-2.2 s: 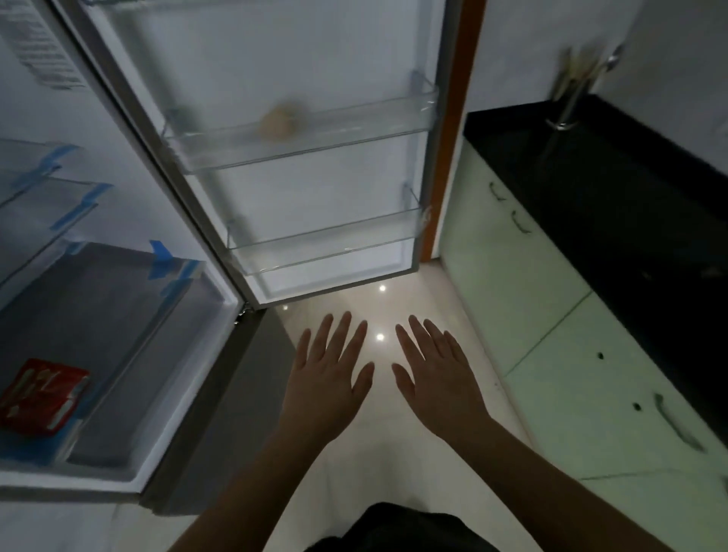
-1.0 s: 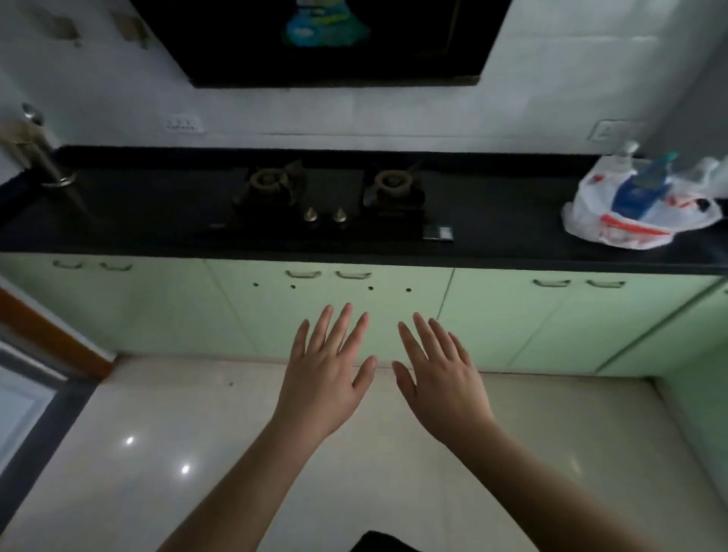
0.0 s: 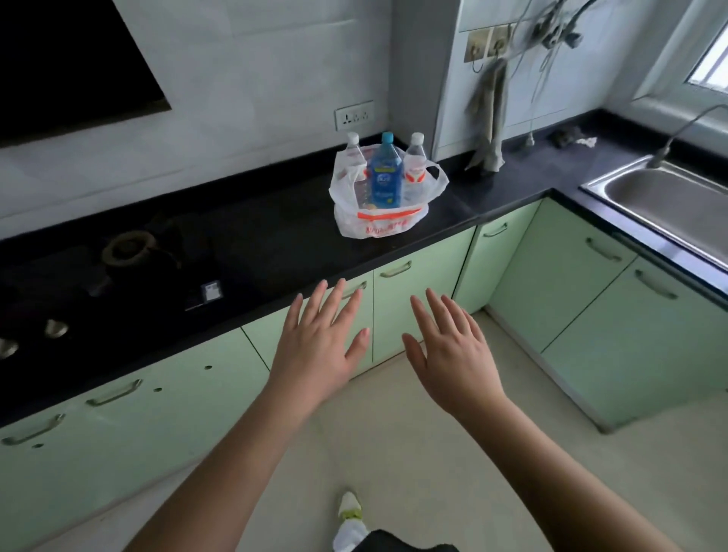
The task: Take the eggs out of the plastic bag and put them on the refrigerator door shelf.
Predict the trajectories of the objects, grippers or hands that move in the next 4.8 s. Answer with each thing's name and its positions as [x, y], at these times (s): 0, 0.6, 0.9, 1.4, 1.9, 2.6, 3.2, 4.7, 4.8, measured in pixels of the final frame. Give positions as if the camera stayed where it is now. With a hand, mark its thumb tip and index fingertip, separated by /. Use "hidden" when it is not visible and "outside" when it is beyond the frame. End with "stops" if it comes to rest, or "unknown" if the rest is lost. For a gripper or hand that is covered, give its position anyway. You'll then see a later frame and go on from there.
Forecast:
brown egg: hidden hidden [360, 207] [360, 207] hidden hidden hidden [361, 155] [362, 153]
brown egg: hidden [371, 209] [371, 209] [371, 209] hidden hidden hidden [395, 166] [399, 165]
left hand: [365, 327]/[357, 287] [367, 238]/[363, 215] [400, 219]/[389, 202] [398, 206]/[385, 197] [384, 193]/[377, 179] [372, 216]/[360, 213] [366, 223]/[358, 212] [365, 154]/[361, 158] [366, 151]/[362, 155]
right hand: [403, 332]/[416, 292] [398, 251]/[410, 223] [424, 220]/[430, 201] [415, 195]/[417, 185] [396, 190]/[397, 172] [376, 205]/[368, 196] [372, 211]/[368, 209] [401, 158]/[387, 164] [405, 156]/[391, 164]

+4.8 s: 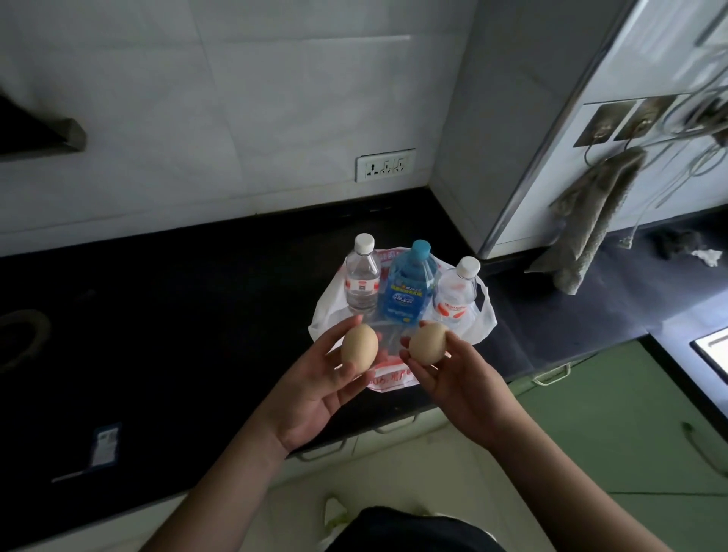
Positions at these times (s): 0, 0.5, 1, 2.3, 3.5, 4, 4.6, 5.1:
brown egg: [359, 348] [430, 417] outside hidden hidden hidden hidden hidden
brown egg: [428, 344] [502, 396] [474, 497] hidden hidden hidden hidden hidden
left hand: [364, 363]/[365, 319] [420, 401]/[422, 379] outside/[405, 541] unknown
right hand: [443, 332]/[416, 325] [515, 384]/[481, 369] [490, 475]/[449, 473] unknown

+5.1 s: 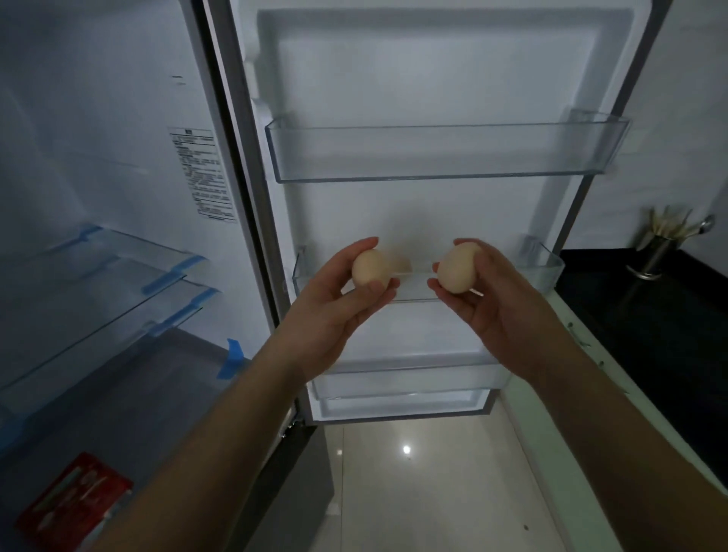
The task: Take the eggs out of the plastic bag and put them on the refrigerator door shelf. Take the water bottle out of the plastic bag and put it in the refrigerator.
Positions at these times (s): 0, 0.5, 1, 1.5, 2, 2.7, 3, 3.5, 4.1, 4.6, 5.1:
brown egg: [371, 270] [390, 231] [423, 243] [427, 264] [427, 268] [424, 269] [424, 269] [424, 269] [424, 269] hidden hidden
brown egg: [460, 267] [456, 236] [457, 249] [450, 266] [449, 269] [449, 268] [449, 268] [449, 268] [449, 268] hidden hidden
left hand: [383, 284]/[381, 243] [404, 245]/[404, 208] [429, 265]/[432, 221] [434, 286]/[425, 267] [435, 291]/[426, 268] [425, 252]/[418, 237] [420, 246]/[403, 234] [399, 280]/[389, 260] [552, 359]/[543, 317] outside unknown
right hand: [479, 252]/[455, 245] [456, 231]/[447, 220] [453, 262]/[442, 238] [450, 275]/[433, 256] [450, 275]/[433, 254] [454, 256]/[442, 244] [446, 248]/[440, 235] [426, 282]/[439, 257] [579, 396]/[613, 363] outside unknown

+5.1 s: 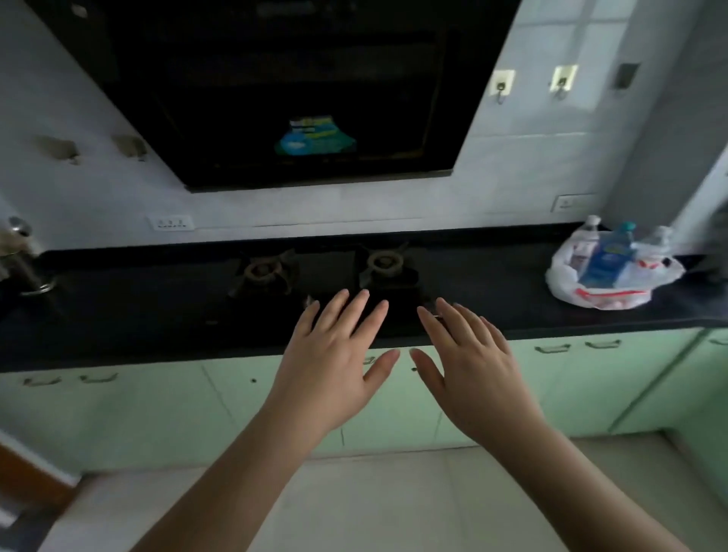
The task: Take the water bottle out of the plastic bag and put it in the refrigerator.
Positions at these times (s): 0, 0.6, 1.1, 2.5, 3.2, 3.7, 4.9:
left hand: [394, 350]/[380, 307] [517, 314]/[517, 279] [677, 313]/[664, 282] [648, 251]/[632, 243] [640, 260]/[620, 255] [596, 264]/[578, 261] [588, 258]/[576, 255]
right hand: [414, 351]/[426, 317] [549, 327]/[576, 295] [699, 330]/[726, 305] [671, 251]/[682, 239] [654, 253]/[657, 242] [639, 261]/[642, 260] [624, 271]/[634, 270]

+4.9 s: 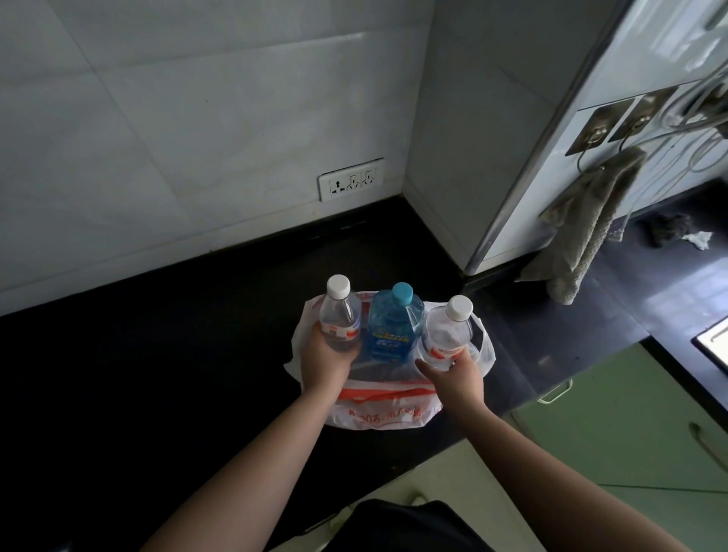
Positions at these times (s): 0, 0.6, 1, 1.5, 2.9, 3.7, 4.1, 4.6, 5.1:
clear water bottle with red and white label: [340, 322] [341, 316] [341, 312] [383, 356] hidden hidden hidden hidden hidden
clear water bottle with red and white label: [446, 339] [464, 326] [469, 312] [480, 314] hidden hidden hidden hidden hidden
left hand: [362, 335]/[345, 330] [369, 345]/[348, 320] [373, 353]/[350, 311] [412, 394]/[383, 359] unknown
right hand: [417, 360]/[435, 344] [424, 358]/[447, 337] [431, 355]/[449, 325] [464, 376]/[466, 334] unknown

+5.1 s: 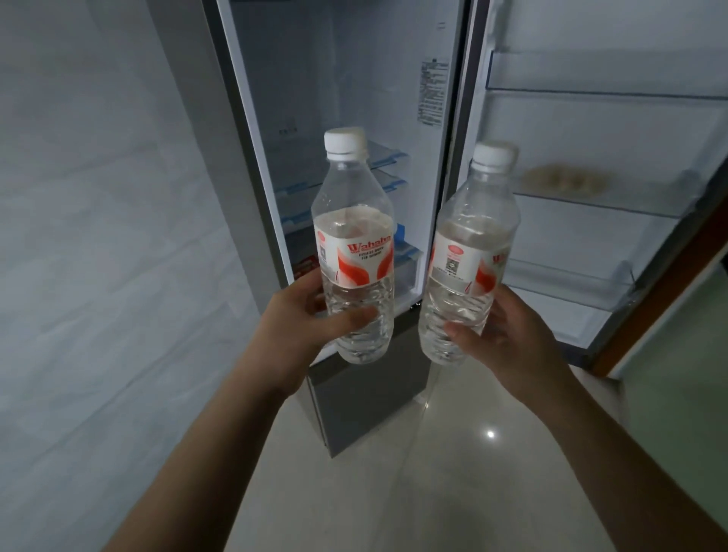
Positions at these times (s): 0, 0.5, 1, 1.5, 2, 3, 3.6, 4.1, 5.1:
clear water bottle with red and white label: [355, 249] [432, 137] [412, 64] [330, 84] [304, 106] [292, 113] stops
clear water bottle with red and white label: [470, 257] [493, 149] [461, 74] [379, 70] [342, 100] [317, 114] stops
left hand: [372, 314]/[364, 276] [449, 186]/[423, 173] [429, 106]/[408, 98] [346, 116]/[332, 104] [320, 127]/[307, 119] [306, 132]/[296, 122] [304, 140]/[297, 139] [326, 180]/[302, 162] [391, 248]/[357, 238]
right hand: [449, 327]/[457, 283] [480, 201]/[482, 176] [454, 116]/[450, 103] [373, 108]/[376, 97] [335, 123]/[341, 118] [312, 137]/[316, 131] [325, 132]/[330, 125] [336, 170]/[342, 149] [401, 238]/[387, 224]

